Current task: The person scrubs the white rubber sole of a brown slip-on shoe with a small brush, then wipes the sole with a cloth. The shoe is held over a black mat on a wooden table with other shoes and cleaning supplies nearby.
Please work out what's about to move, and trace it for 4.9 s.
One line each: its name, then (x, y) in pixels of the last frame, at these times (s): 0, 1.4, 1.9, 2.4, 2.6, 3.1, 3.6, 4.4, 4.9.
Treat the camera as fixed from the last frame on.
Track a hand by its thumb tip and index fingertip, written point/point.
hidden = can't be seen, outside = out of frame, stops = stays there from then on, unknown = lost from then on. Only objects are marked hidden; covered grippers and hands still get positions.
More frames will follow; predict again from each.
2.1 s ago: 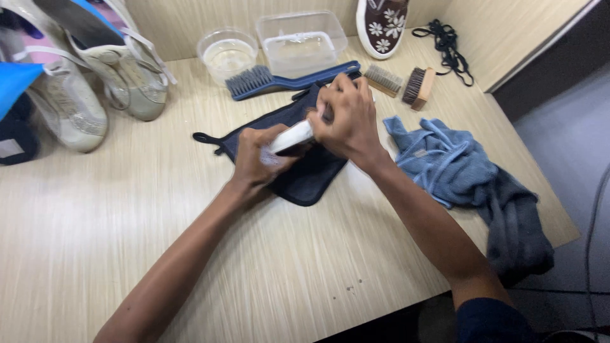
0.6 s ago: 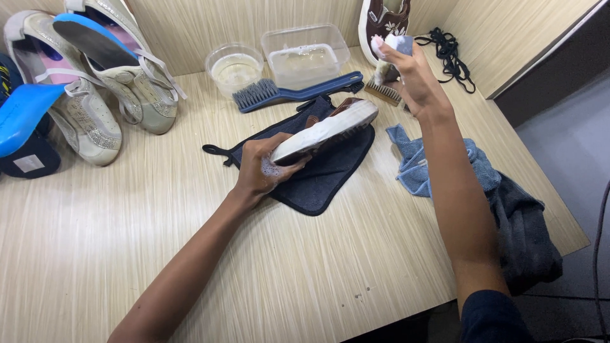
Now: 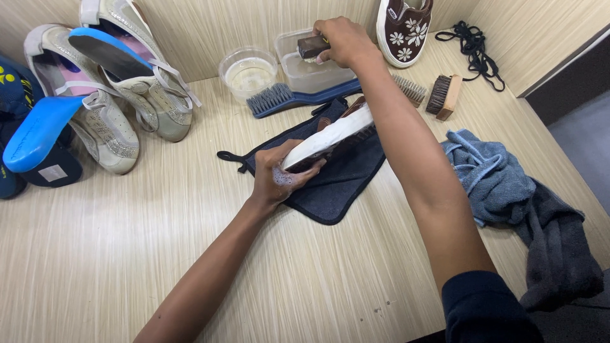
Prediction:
brown floral slip-on shoe with white sole: (334, 136) (329, 136) (339, 136) (344, 143) (349, 141) (349, 140) (349, 136) stops
small dark brown brush with yellow V mark: (317, 47) (316, 116) (327, 139) (297, 182) (326, 164) (342, 148) (307, 171) (317, 138) (319, 160)
left hand: (323, 161)/(310, 145) (322, 162)/(312, 139) (320, 172)/(317, 162) (310, 188)/(313, 175) (327, 180)/(318, 169) (330, 182)/(318, 181) (319, 177)/(314, 170) (329, 179)/(317, 174) (318, 191)/(310, 172)
right hand: (319, 63)/(320, 38) (314, 132)/(300, 106) (296, 153)/(305, 141) (273, 189)/(287, 175) (290, 177)/(307, 161) (293, 163)/(315, 155) (288, 190)/(291, 175) (326, 158)/(302, 134) (283, 183)/(294, 165)

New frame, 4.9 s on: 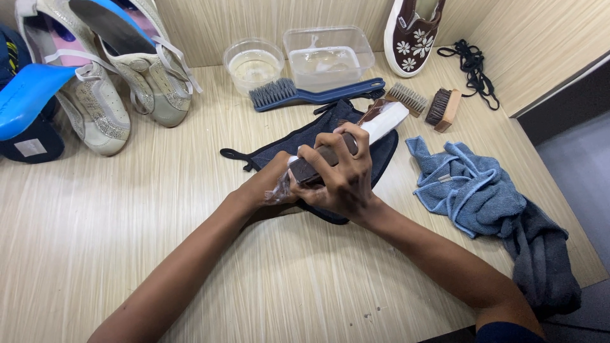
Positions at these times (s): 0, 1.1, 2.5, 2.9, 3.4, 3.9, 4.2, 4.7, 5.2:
small dark brown brush with yellow V mark: (322, 158) (307, 179) (341, 148) (344, 149) (313, 165) (343, 148) (329, 160) (330, 162) (309, 179)
left hand: (313, 191)/(306, 172) (308, 174)/(292, 178) (308, 181)/(299, 180) (304, 175)/(306, 174) (309, 180)/(297, 180) (312, 183)/(297, 180) (306, 174)/(295, 181) (312, 184)/(300, 181) (308, 181)/(294, 179)
right hand: (282, 179)/(296, 161) (282, 191)/(289, 174) (301, 169)/(308, 151) (300, 173)/(308, 154) (295, 179)/(297, 157) (303, 170)/(316, 150) (298, 180)/(305, 164) (296, 179)/(306, 161) (290, 195)/(293, 181)

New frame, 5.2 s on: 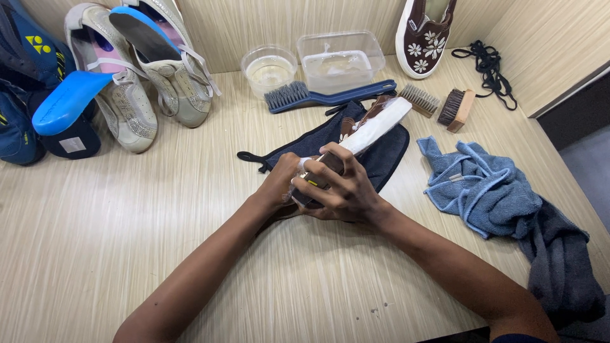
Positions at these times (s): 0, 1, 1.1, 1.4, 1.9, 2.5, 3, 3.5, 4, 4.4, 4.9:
small dark brown brush with yellow V mark: (317, 177) (349, 140) (352, 148) (330, 165) (343, 157) (343, 153) (325, 167) (316, 176) (306, 186) (323, 177) (310, 183)
left hand: (318, 182)/(305, 180) (327, 189)/(312, 182) (326, 178)/(314, 182) (322, 175)/(309, 181) (326, 184)/(311, 182) (320, 175)/(311, 179) (319, 179)/(310, 181) (310, 183)/(304, 184) (313, 188)/(304, 186) (316, 191)/(305, 188) (310, 193)/(301, 188)
right hand: (299, 193)/(301, 179) (314, 159)/(326, 148) (315, 161)/(327, 150) (298, 181)/(309, 166) (310, 166)/(319, 156) (305, 167)/(317, 157) (297, 177)/(305, 167) (292, 186)/(298, 179) (288, 191)/(287, 184) (299, 188)/(302, 181) (288, 190)/(293, 183)

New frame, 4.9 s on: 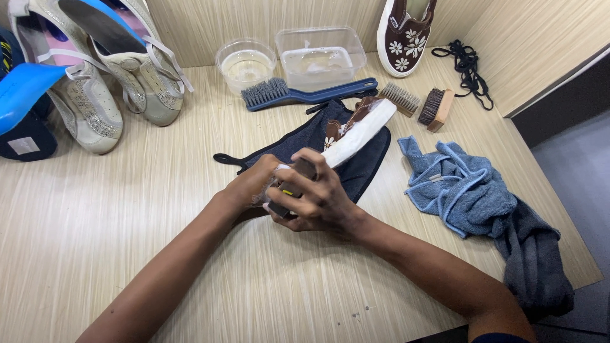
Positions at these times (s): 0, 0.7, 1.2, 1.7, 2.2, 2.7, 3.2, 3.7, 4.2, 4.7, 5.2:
small dark brown brush with yellow V mark: (292, 188) (326, 153) (315, 167) (304, 173) (286, 190) (308, 173) (295, 186) (309, 173) (332, 162) (338, 154) (341, 153)
left hand: (293, 196)/(283, 191) (302, 190)/(286, 188) (299, 194)/(285, 189) (298, 194)/(286, 190) (294, 190)/(284, 189) (292, 192)/(291, 187) (297, 194)/(289, 190) (298, 195)/(288, 191) (305, 197)/(293, 192) (307, 198)/(294, 193) (308, 201)/(301, 190)
right hand: (269, 196)/(275, 188) (288, 169)/(298, 161) (281, 184)/(288, 175) (275, 185)/(283, 177) (267, 200)/(270, 192) (280, 185)/(290, 178) (272, 199)/(279, 185) (281, 194)/(292, 176) (296, 177)/(310, 161) (297, 175)/(311, 157) (302, 168)/(316, 154)

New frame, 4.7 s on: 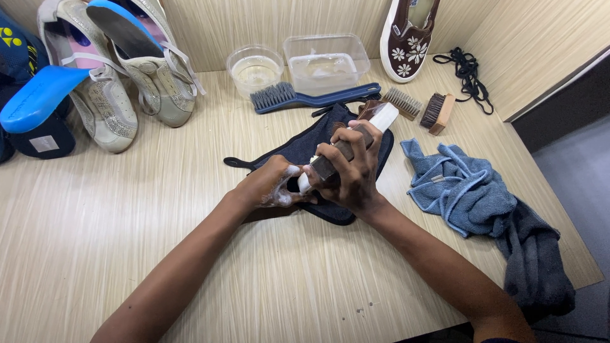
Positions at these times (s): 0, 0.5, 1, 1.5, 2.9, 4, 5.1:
small dark brown brush with yellow V mark: (341, 152) (344, 152) (328, 161) (329, 161) (349, 150) (341, 160) (329, 169)
left hand: (309, 196)/(297, 191) (311, 199)/(305, 188) (307, 194)/(303, 188) (306, 193)/(299, 188) (307, 202)/(312, 184) (314, 201)/(305, 191) (309, 202)/(302, 190)
right hand: (301, 172)/(315, 155) (306, 165)/(320, 152) (296, 178)/(305, 165) (296, 180)/(308, 165) (313, 173)/(326, 158) (311, 176)/(317, 161) (297, 190)/(308, 172)

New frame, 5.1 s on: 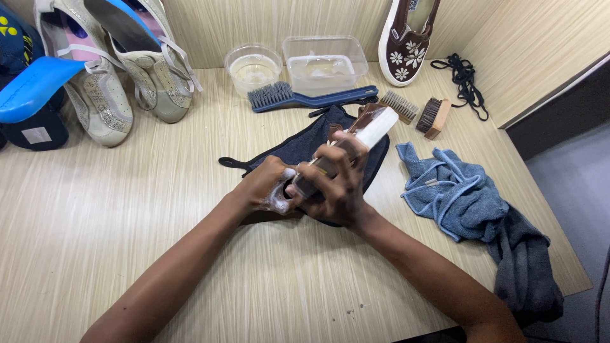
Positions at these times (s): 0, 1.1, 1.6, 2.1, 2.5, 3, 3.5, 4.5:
brown floral slip-on shoe with white sole: (347, 148) (346, 145) (334, 146) stops
small dark brown brush with yellow V mark: (325, 169) (323, 176) (344, 154) (352, 149) (337, 155) (341, 148) (361, 132) (357, 136)
left hand: (304, 201)/(297, 189) (305, 186)/(304, 172) (294, 185)/(293, 168) (301, 184)/(297, 170) (299, 183)/(296, 171) (303, 182)/(294, 171) (302, 185)/(298, 170) (298, 184)/(299, 170)
right hand: (293, 188)/(304, 171) (296, 194)/(306, 175) (312, 173)/(325, 153) (317, 169)/(329, 149) (307, 173)/(317, 152) (307, 166)/(320, 149) (331, 140)/(344, 129) (329, 150)/(339, 136)

